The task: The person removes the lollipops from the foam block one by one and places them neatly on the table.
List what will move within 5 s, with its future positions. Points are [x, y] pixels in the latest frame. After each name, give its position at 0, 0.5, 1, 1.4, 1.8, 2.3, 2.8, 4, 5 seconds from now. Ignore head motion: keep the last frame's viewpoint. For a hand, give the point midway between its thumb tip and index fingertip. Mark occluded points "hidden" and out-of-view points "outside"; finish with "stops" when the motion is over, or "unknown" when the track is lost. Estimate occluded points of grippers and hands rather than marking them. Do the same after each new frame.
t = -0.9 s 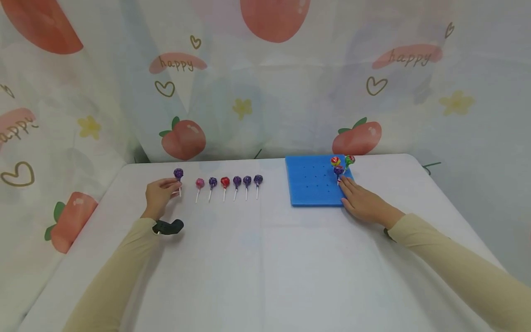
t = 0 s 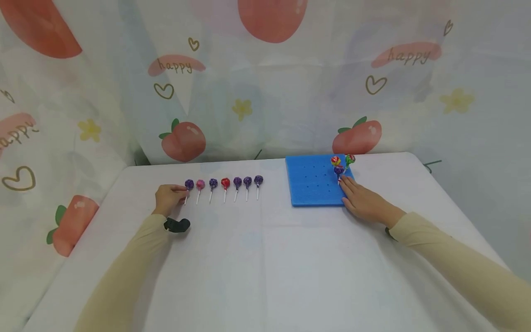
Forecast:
left hand: [198, 191] [198, 191] [197, 191] [195, 189] [193, 182] [222, 171] [272, 166] [343, 171] [347, 174]

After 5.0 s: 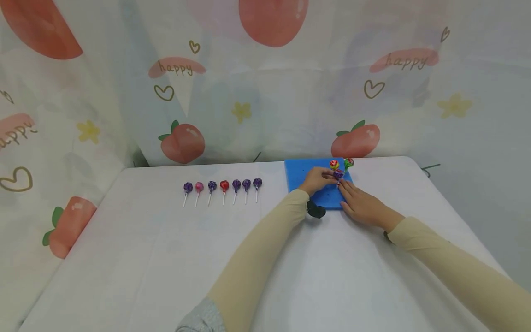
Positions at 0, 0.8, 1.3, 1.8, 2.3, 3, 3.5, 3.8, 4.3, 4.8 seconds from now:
purple lollipop: [338, 174] [328, 170] [311, 168] [267, 164] [217, 166] [174, 179] [174, 185] [175, 189] stops
left hand: [345, 177] [339, 173] [322, 174] [277, 170] [229, 171] [185, 183] [184, 192] stops

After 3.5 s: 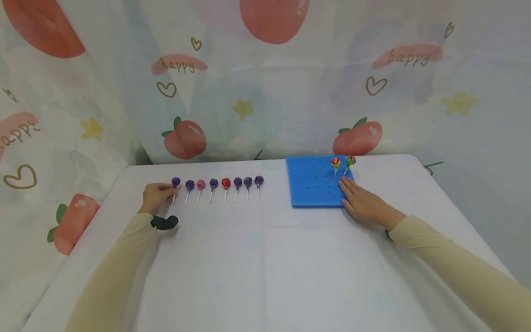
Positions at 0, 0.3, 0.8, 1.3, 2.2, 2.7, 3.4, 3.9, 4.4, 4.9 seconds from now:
left hand: [186, 189] [187, 191] [186, 192] [188, 191] [180, 186] [187, 172] [248, 155] [290, 155] [318, 162] [336, 165]

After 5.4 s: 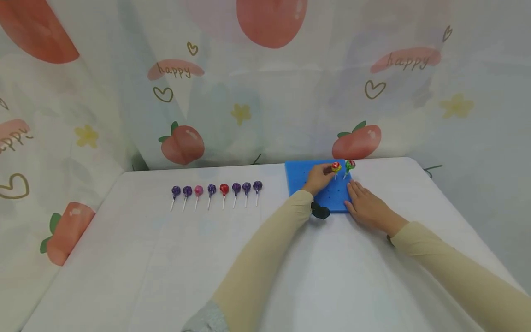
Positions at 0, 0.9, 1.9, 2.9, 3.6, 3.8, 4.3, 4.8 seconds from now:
yellow and red lollipop: [336, 168] [336, 168] [311, 161] [271, 173] [256, 179] [249, 180] [226, 179] [198, 178]
left hand: [344, 170] [344, 170] [320, 167] [285, 180] [267, 188] [260, 189] [238, 186] [211, 184]

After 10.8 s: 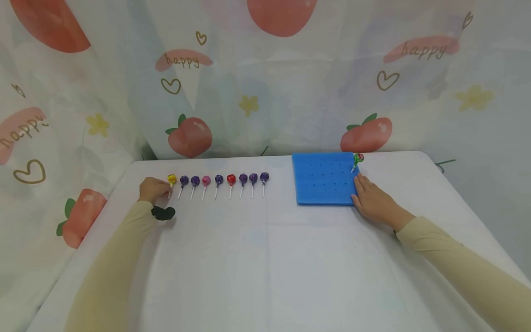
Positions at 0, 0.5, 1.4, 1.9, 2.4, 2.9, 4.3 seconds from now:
left hand: [181, 188] [182, 188] [182, 187] [179, 176] [195, 162] [222, 159] [308, 154]

